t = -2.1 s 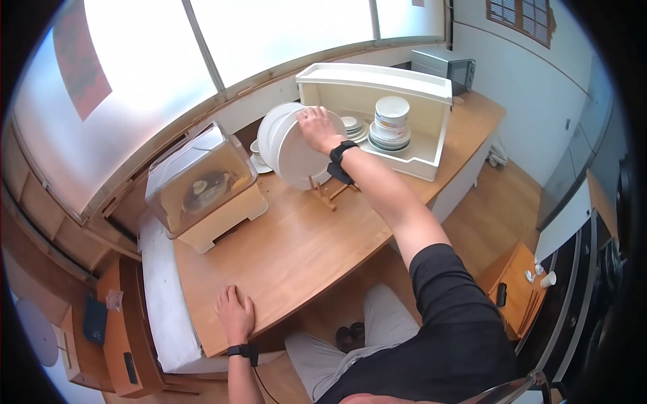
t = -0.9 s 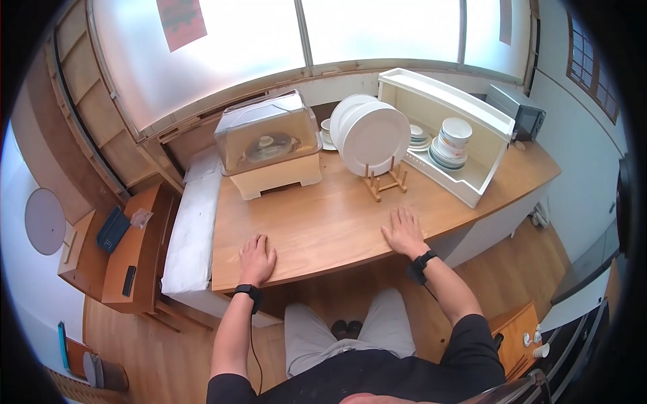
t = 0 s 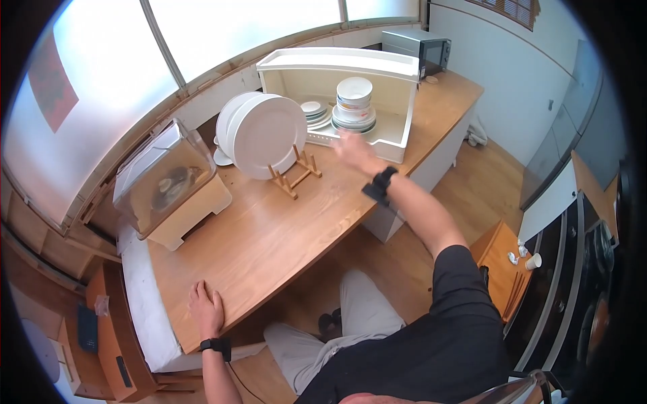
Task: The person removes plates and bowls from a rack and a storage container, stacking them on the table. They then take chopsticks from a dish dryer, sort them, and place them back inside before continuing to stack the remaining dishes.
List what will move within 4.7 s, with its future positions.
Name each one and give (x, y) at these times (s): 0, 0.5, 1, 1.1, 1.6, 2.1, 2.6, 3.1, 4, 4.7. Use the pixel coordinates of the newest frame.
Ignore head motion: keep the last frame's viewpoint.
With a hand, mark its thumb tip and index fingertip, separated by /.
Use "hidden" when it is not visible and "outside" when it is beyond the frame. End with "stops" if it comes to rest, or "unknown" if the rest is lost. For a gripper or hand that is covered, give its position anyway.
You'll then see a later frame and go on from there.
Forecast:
white flared bowl: (354, 90) (353, 89) (344, 81) (326, 92) (219, 260) (212, 271) stops
small white bowl with blue pattern: hidden hidden (346, 103) (346, 103) (346, 103) (346, 103) (348, 98) (349, 97) (350, 101) (261, 163)
left hand: (215, 294)/(202, 283) (214, 293)/(201, 282) (213, 293)/(199, 282) (212, 293)/(198, 283) (215, 294)/(192, 285) stops
right hand: (334, 144)/(340, 138) (365, 103)/(364, 100) (354, 95)/(357, 94) (339, 108)/(341, 106) (236, 269)/(238, 265) (247, 225)/(245, 217) (354, 114)/(356, 106) (355, 109)/(357, 107) (351, 101)/(356, 101) (276, 173)/(275, 167)

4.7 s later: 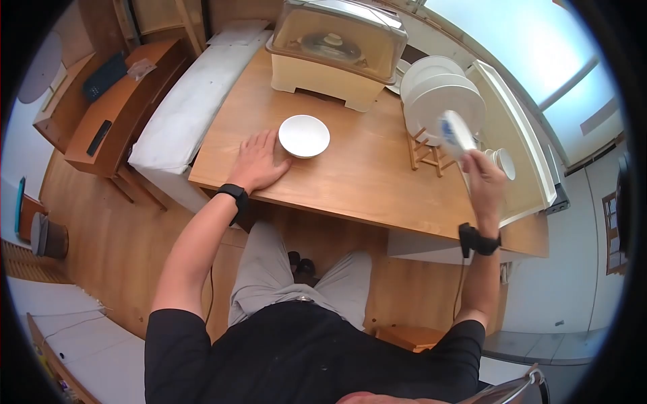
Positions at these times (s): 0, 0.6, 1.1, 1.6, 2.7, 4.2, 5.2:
small white bowl with blue pattern: (456, 133) (315, 122) (304, 131) (304, 134) (304, 134) (304, 134) (294, 137)
white bowl with orange pattern: (503, 164) (503, 164) (503, 164) (503, 164) (508, 166) (320, 115) (301, 117)
left hand: (288, 159)/(276, 129) (269, 141)/(267, 124) (259, 114)/(268, 116) (270, 113)/(277, 113) (281, 117)/(289, 120) (282, 115)/(285, 126) (272, 111)/(284, 117)
right hand: (467, 156)/(468, 152) (320, 141)/(325, 142) (320, 153)/(321, 144) (335, 177)/(337, 176) (500, 176)/(502, 173) (335, 141)/(332, 136) (312, 141)/(330, 117)

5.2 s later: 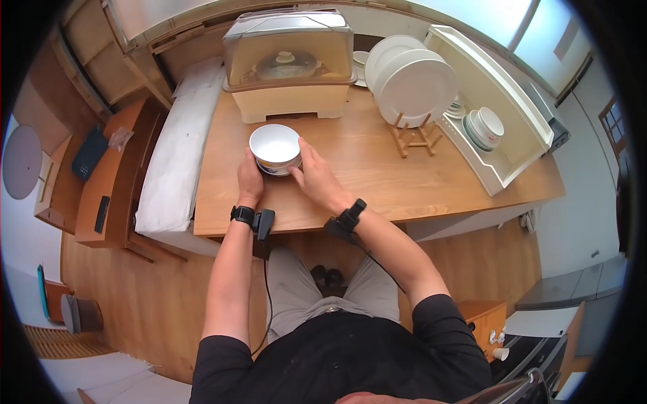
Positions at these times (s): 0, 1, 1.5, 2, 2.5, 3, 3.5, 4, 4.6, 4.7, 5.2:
small plain white bowl: (489, 122) (496, 122) (494, 122) (501, 104) (291, 116) (274, 133) (276, 143) stops
white bowl with red pattern: hidden hidden hidden (494, 124) (494, 124) (494, 124) (498, 125) (498, 127) (398, 70) (321, 88) (272, 128)
left hand: (247, 149)/(261, 150) (243, 149)/(257, 140) (243, 150)/(256, 140) (245, 152)/(256, 148) (248, 150)/(254, 137) (248, 150)/(259, 139) (245, 149)/(252, 137) (243, 153)/(253, 143) (246, 148)/(255, 136) (246, 148)/(255, 136) (249, 150)/(257, 143)
right hand: (292, 167)/(302, 138) (493, 137)/(490, 134) (489, 131)/(487, 130) (501, 113)/(500, 113) (304, 138)/(305, 133) (294, 154)/(294, 150) (488, 130)/(490, 128) (493, 131)/(489, 136) (411, 101)/(415, 97) (336, 113)/(341, 110) (286, 146)/(290, 143)

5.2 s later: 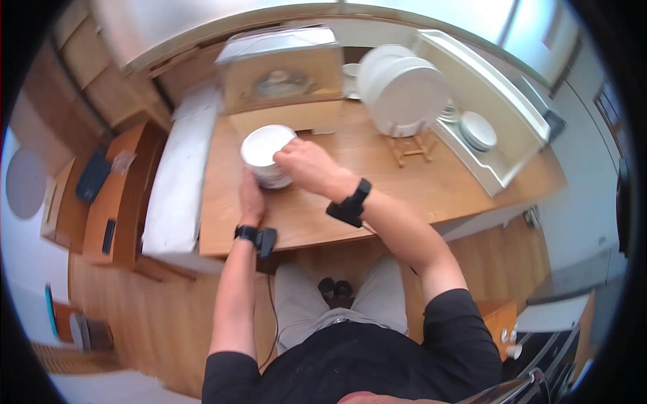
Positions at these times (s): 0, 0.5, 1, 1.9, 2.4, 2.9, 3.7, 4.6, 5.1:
shallow white dish: (479, 128) (479, 128) (483, 130) (491, 111) (351, 175) (342, 188) stops
shallow white dish: hidden hidden hidden (479, 132) (479, 132) (479, 132) (477, 133) (334, 174) (332, 184)
right hand: (283, 167)/(287, 164) (475, 141)/(473, 140) (479, 147)/(478, 145) (493, 129)/(493, 130) (369, 198)/(368, 198) (381, 179)/(385, 179) (481, 140)/(483, 142) (349, 203)/(352, 202) (451, 155)/(450, 156)

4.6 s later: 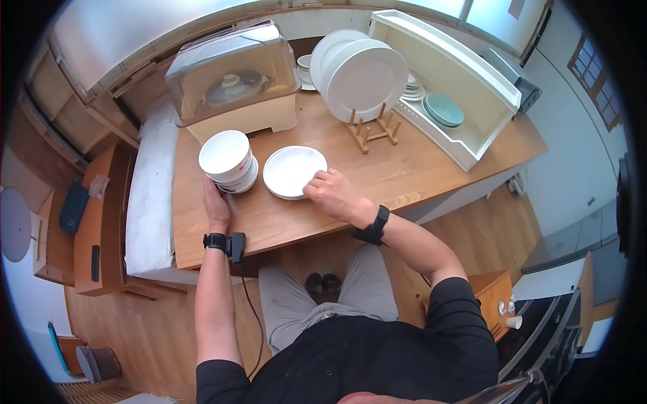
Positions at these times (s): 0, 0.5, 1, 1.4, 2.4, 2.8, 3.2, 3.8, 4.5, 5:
shallow white dish: (294, 170) (301, 188) stops
teal bowl: (444, 108) (444, 108) (446, 108) (445, 109) (429, 93) (304, 148) (293, 161) (305, 179) stops
right hand: (311, 197)/(314, 196) (415, 133)/(414, 135) (447, 125)/(446, 124) (444, 121)/(442, 122) (440, 111)/(439, 109) (321, 176)/(321, 170) (311, 189)/(308, 185) (427, 119)/(429, 118) (441, 122)/(440, 124) (445, 130)/(442, 125)

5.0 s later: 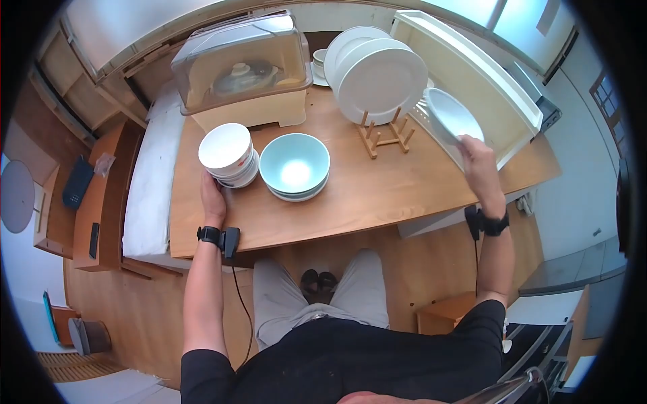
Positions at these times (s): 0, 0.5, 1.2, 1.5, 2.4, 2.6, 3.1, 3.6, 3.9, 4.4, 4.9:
wide pale blue-white bowl: (453, 117) (296, 160) stops
stack of small plates: (430, 93) (430, 93) (430, 93) (430, 93) (421, 85) (421, 84) (426, 92) (434, 102) (433, 102) (447, 104) (456, 110)
right hand: (459, 146)/(458, 140) (321, 189)/(316, 187) (451, 118)/(453, 120) (446, 98)/(446, 107) (431, 84)/(433, 92) (431, 84)/(433, 91) (439, 90)/(436, 92) (457, 117)/(452, 117) (458, 119)/(451, 120) (471, 118)/(466, 117) (481, 123)/(478, 122)

